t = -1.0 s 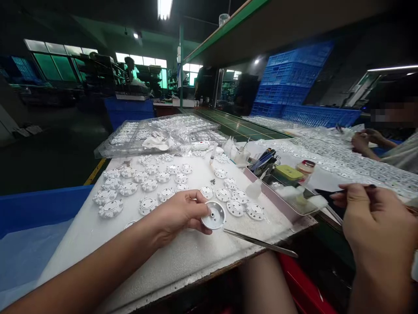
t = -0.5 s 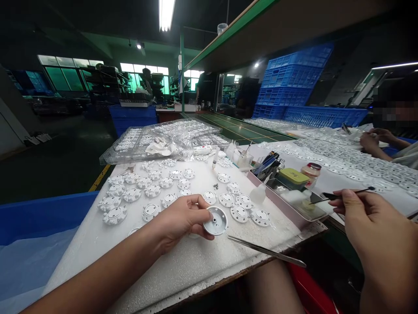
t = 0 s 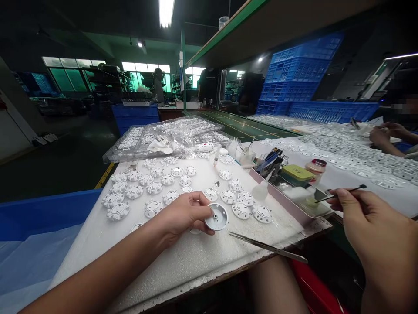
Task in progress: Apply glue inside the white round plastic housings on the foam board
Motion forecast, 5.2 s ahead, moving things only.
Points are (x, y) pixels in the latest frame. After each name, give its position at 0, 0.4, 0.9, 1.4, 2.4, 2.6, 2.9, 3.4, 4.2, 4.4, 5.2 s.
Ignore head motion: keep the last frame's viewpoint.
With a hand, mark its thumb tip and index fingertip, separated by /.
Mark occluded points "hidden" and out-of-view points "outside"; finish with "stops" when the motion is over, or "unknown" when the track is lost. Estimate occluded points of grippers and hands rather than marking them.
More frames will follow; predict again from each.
white round plastic housing: (217, 216) (212, 199) (203, 184) (230, 193) (205, 183) (207, 188) (207, 190) (206, 190) (209, 189) (205, 189) (196, 186)
thin black applicator stick: (340, 194) (331, 197) (322, 200) stops
left hand: (214, 214)/(210, 209) (209, 203)/(205, 199) (194, 201)/(192, 176) (207, 154)/(204, 154) (204, 174)/(205, 175) (206, 183)/(208, 186) (208, 189)/(205, 187) (204, 182)/(203, 188) (213, 195)/(208, 187) (205, 197)/(206, 190) (193, 187)/(193, 196)
right hand: (339, 194)/(336, 197) (260, 192)/(259, 173) (210, 186)/(203, 182) (232, 195)/(233, 180) (216, 183)/(208, 182) (213, 187)/(206, 186) (213, 189)/(207, 189) (213, 188)/(208, 191) (214, 189)/(209, 186) (213, 188)/(206, 185) (261, 188)/(275, 183)

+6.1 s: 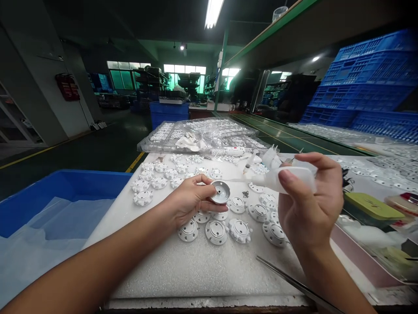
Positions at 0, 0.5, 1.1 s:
white round plastic housing: (219, 192) (225, 200) (225, 199)
translucent glue squeeze bottle: (291, 180) (278, 195) (278, 197)
left hand: (222, 189)/(211, 185) (227, 196)/(218, 191) (225, 197)/(219, 192)
right hand: (279, 170)/(294, 159) (271, 187)/(288, 184) (272, 190)/(289, 185)

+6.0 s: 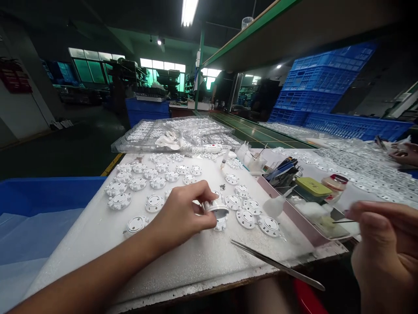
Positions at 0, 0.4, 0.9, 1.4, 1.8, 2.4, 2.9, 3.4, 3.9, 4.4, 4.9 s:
white round plastic housing: (217, 209) (210, 195) (214, 185) (225, 189) (216, 198) (225, 195) (231, 189) (227, 180) (209, 185) (211, 189) (212, 184)
small white plastic insert: hidden hidden hidden hidden hidden hidden hidden (219, 148) (201, 171) (213, 186) (219, 249)
left hand: (209, 214)/(210, 206) (205, 199)/(205, 197) (211, 206)/(215, 175) (223, 150)/(221, 150) (232, 154)/(226, 156) (232, 158)/(226, 158) (231, 158)/(228, 158) (217, 147)/(213, 148) (200, 170)/(197, 172) (216, 189)/(209, 186) (216, 190)/(212, 182)
right hand: (359, 209)/(358, 202) (221, 198)/(215, 189) (223, 189)/(217, 182) (235, 194)/(231, 183) (223, 202)/(217, 188) (228, 200)/(234, 184) (234, 193)/(238, 178) (237, 183)/(230, 173) (220, 187)/(215, 179) (217, 192)/(214, 187) (219, 186)/(222, 189)

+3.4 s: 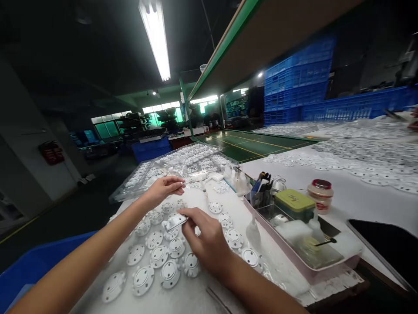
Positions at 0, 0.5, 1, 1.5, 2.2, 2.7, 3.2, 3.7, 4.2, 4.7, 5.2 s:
white round plastic housing: (176, 222) (168, 227) (170, 231) (171, 226) (176, 222) (175, 220) (175, 222) (175, 219) (173, 226) (171, 229) (173, 225)
small white plastic insert: (184, 184) (157, 216) (170, 228) (167, 303) (167, 303) hidden hidden hidden hidden hidden hidden
left hand: (183, 183)/(184, 182) (157, 215)/(157, 215) (170, 231)/(169, 228) (169, 233)/(170, 224) (165, 223)/(169, 208) unknown
right hand: (188, 221)/(178, 213) (179, 227)/(172, 221) (178, 232)/(172, 229) (180, 226)/(182, 228) (182, 221)/(186, 225) (183, 217)/(187, 224) (183, 220)/(185, 223) (183, 221)/(184, 222) (181, 227)/(182, 228) (178, 230)/(178, 232) (181, 224)/(183, 226)

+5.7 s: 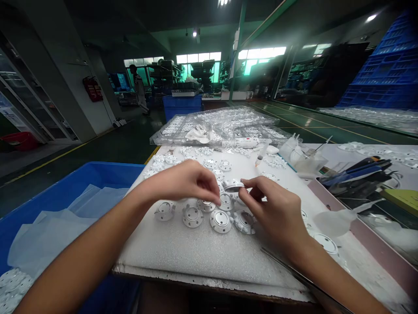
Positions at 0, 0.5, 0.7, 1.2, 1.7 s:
white round plastic housing: (233, 185) (233, 192) (240, 188) (227, 176) (231, 189)
translucent glue squeeze bottle: (336, 222) (336, 222) (336, 222) (345, 219) (354, 217)
left hand: (223, 207)/(221, 206) (241, 186)/(238, 186) (243, 190)/(241, 186) (228, 182)/(226, 177) (236, 187)/(228, 179)
right hand: (243, 189)/(245, 190) (242, 193)/(242, 196) (246, 191)/(248, 196) (285, 198)/(297, 185) (333, 214)/(357, 222)

